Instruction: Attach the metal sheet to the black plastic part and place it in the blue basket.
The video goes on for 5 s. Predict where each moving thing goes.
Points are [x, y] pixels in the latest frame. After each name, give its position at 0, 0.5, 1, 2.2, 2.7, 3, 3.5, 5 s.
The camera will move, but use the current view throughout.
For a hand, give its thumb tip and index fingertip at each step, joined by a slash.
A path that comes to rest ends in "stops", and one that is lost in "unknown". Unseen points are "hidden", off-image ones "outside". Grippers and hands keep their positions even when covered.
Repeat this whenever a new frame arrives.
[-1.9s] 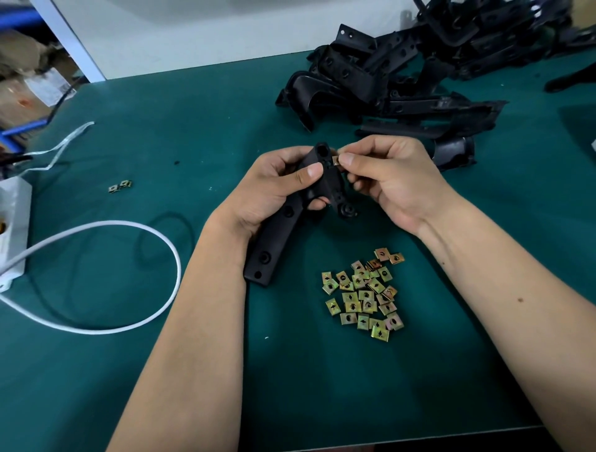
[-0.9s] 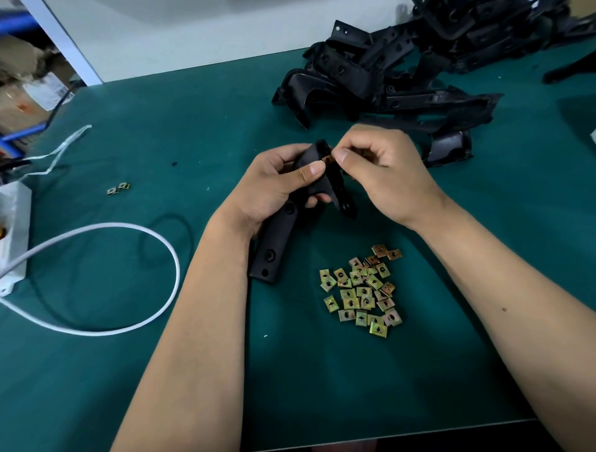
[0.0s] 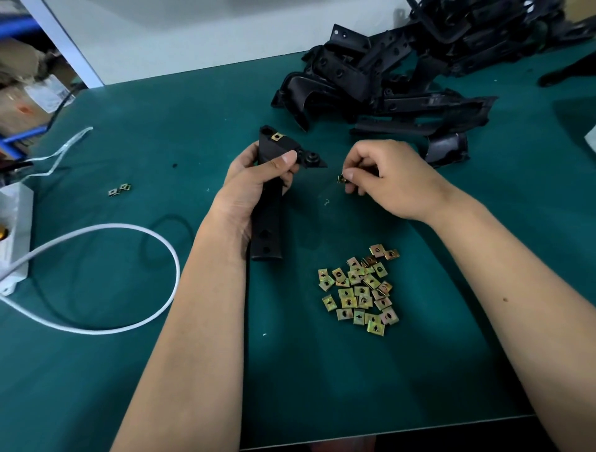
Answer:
black plastic bracket: [269, 194] [270, 195] [272, 201] [278, 206] [279, 206] [282, 208] [287, 198] [309, 196]
brass metal clip: [277, 137] [281, 138] [292, 142] [303, 147] [305, 149] [308, 149] [304, 139] hidden
brass metal clip: [342, 178] [338, 167] [333, 155] [330, 165] [328, 169] [326, 172] [323, 162] hidden
left hand: [293, 160]/[287, 151] [297, 160]/[290, 153] [307, 167]/[300, 151] [315, 178]/[311, 154] [319, 178]/[311, 165] [319, 178]/[312, 161] [299, 148]/[301, 138] [332, 141]/[333, 128]
right hand: [346, 172]/[347, 179] [333, 172]/[347, 171] [336, 151]/[334, 159] [333, 163]/[334, 175] [332, 167]/[335, 179] [330, 167]/[331, 182] [313, 168]/[321, 169] [337, 163]/[365, 178]

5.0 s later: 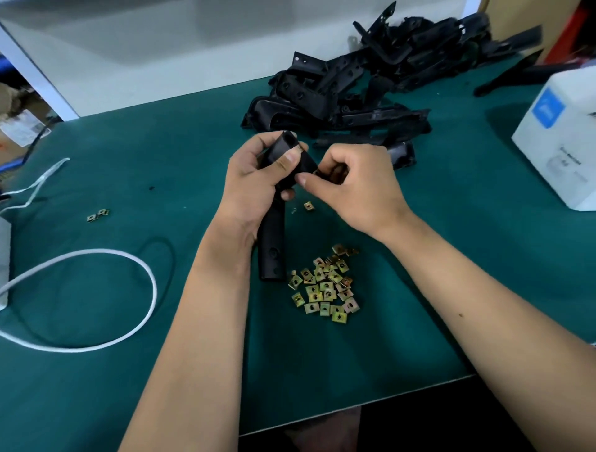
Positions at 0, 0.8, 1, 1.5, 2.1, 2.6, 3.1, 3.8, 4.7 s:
black plastic bracket: [277, 205] outside hidden hidden hidden hidden hidden hidden hidden
black plastic bracket: [270, 112] [270, 112] [270, 112] [270, 112] [270, 112] [270, 112] [274, 112] [267, 110] [233, 198]
left hand: [293, 156]/[293, 145] outside outside outside outside [425, 128]/[427, 146] [250, 156]/[261, 165] [220, 145]/[229, 142] [232, 149]/[235, 157]
right hand: [298, 175]/[324, 185] outside outside outside outside [431, 157]/[424, 163] [272, 166]/[257, 151] [274, 111]/[272, 106] [308, 190]/[320, 184]

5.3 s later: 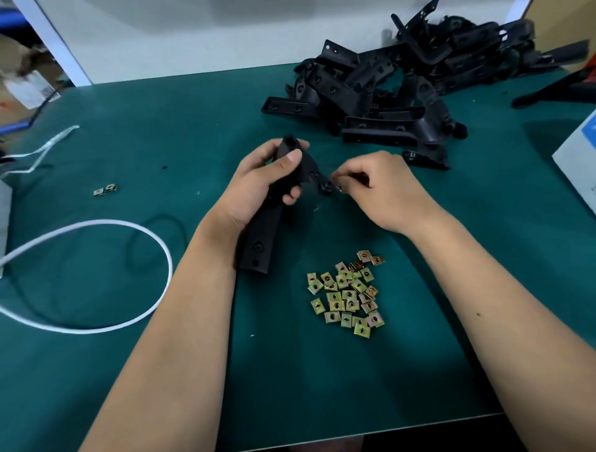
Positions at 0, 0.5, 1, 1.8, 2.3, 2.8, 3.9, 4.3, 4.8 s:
black plastic bracket: [273, 200] [277, 207] [278, 210] [284, 217] [277, 205] [277, 199] [262, 191] stops
brass metal clip: [338, 187] [325, 167] [326, 168] [321, 173] [301, 155] [291, 147] [262, 138] stops
brass metal clip: [364, 255] [364, 255] [364, 255] [364, 255] [364, 255] [331, 228] [324, 211] stops
left hand: [298, 156]/[306, 151] [310, 172]/[317, 162] [316, 177]/[321, 166] [323, 182]/[323, 173] [302, 165]/[303, 159] [293, 158]/[293, 151] [269, 148]/[266, 146] stops
right hand: [342, 177]/[331, 180] [332, 171]/[327, 166] [332, 170]/[330, 163] [327, 175]/[328, 153] [351, 243]/[345, 230] [333, 234]/[332, 225] [304, 212]/[320, 215] [327, 210]/[311, 206] [316, 218]/[306, 199]

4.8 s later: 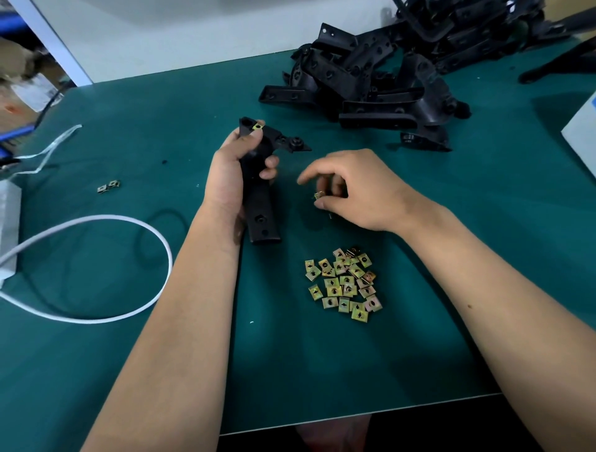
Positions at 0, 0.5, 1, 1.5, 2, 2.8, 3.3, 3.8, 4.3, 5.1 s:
black plastic bracket: [256, 182] [265, 189] [267, 197] [267, 197] [265, 194] [267, 192] [267, 194] [266, 196] [271, 199] [272, 200]
brass metal clip: [258, 126] [272, 130] [290, 140] [290, 140] [287, 137] [290, 139] [291, 140] [292, 140] [299, 144] [303, 147]
brass metal clip: [319, 196] [324, 176] [328, 156] [330, 155] [327, 154] [323, 153] [321, 157] [321, 161] [323, 167] [317, 173]
left hand: [264, 136]/[262, 135] [290, 151]/[282, 135] [304, 169]/[299, 145] [304, 170]/[299, 145] [289, 149]/[292, 130] [291, 149]/[299, 134] [292, 149]/[300, 135] [292, 151]/[301, 136] [299, 155]/[305, 139] [301, 156]/[307, 142]
right hand: [314, 205]/[303, 187] [331, 196]/[332, 197] [335, 161]/[320, 145] [330, 164]/[325, 157] [333, 163]/[335, 158] [326, 153]/[328, 150] [330, 159]/[318, 150] [330, 160]/[325, 144] [328, 161]/[324, 150] [320, 166]/[327, 152]

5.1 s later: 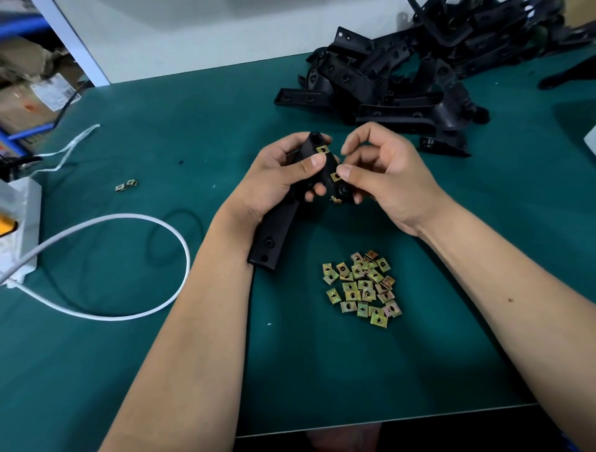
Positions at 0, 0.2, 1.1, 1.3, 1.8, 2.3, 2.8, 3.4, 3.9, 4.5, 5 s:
black plastic bracket: [290, 202] [296, 197] [572, 200] outside outside hidden hidden hidden hidden hidden hidden
black plastic bracket: [415, 116] [415, 116] [415, 116] [415, 116] hidden hidden hidden [412, 121] [324, 108] [280, 117] [249, 116]
brass metal clip: [336, 199] [336, 199] [336, 199] [336, 199] [336, 199] [336, 199] [336, 199] [336, 199] [336, 199] [331, 178] [340, 172]
left hand: [320, 159]/[325, 145] [324, 154]/[323, 143] outside outside outside outside [559, 120]/[571, 122] [268, 138]/[275, 139] [285, 112]/[321, 139] [295, 137]/[286, 141] [257, 144]/[241, 118]
right hand: [339, 169]/[347, 156] [350, 153]/[347, 153] outside outside outside outside [511, 191]/[524, 196] [365, 149]/[360, 108] [318, 109]/[315, 111] [326, 182]/[335, 169] [340, 177]/[335, 169]

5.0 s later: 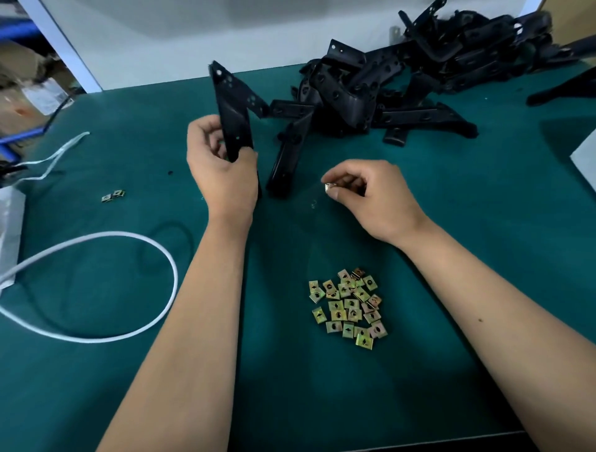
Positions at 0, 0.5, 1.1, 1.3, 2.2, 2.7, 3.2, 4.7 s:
black plastic bracket: [237, 130] [341, 169] [326, 183] [325, 180] [308, 182] [290, 182] [268, 181] [292, 180]
brass metal clip: [329, 187] hidden hidden hidden [354, 179] [349, 187] [345, 195] [357, 201]
brass metal clip: hidden hidden hidden hidden hidden hidden [313, 196] [334, 166]
left hand: [246, 158]/[230, 132] [329, 192]/[333, 160] [334, 190]/[330, 184] [333, 187]/[328, 181] [345, 199]/[317, 175] [316, 165]/[281, 192] [291, 153]/[260, 187] [324, 180]/[315, 172]
right hand: [329, 192]/[324, 184] [329, 185]/[331, 176] [334, 185]/[343, 194] [338, 181]/[338, 189] [356, 174]/[360, 183] [354, 173]/[354, 172] [364, 190]/[336, 180] [337, 169]/[334, 161]

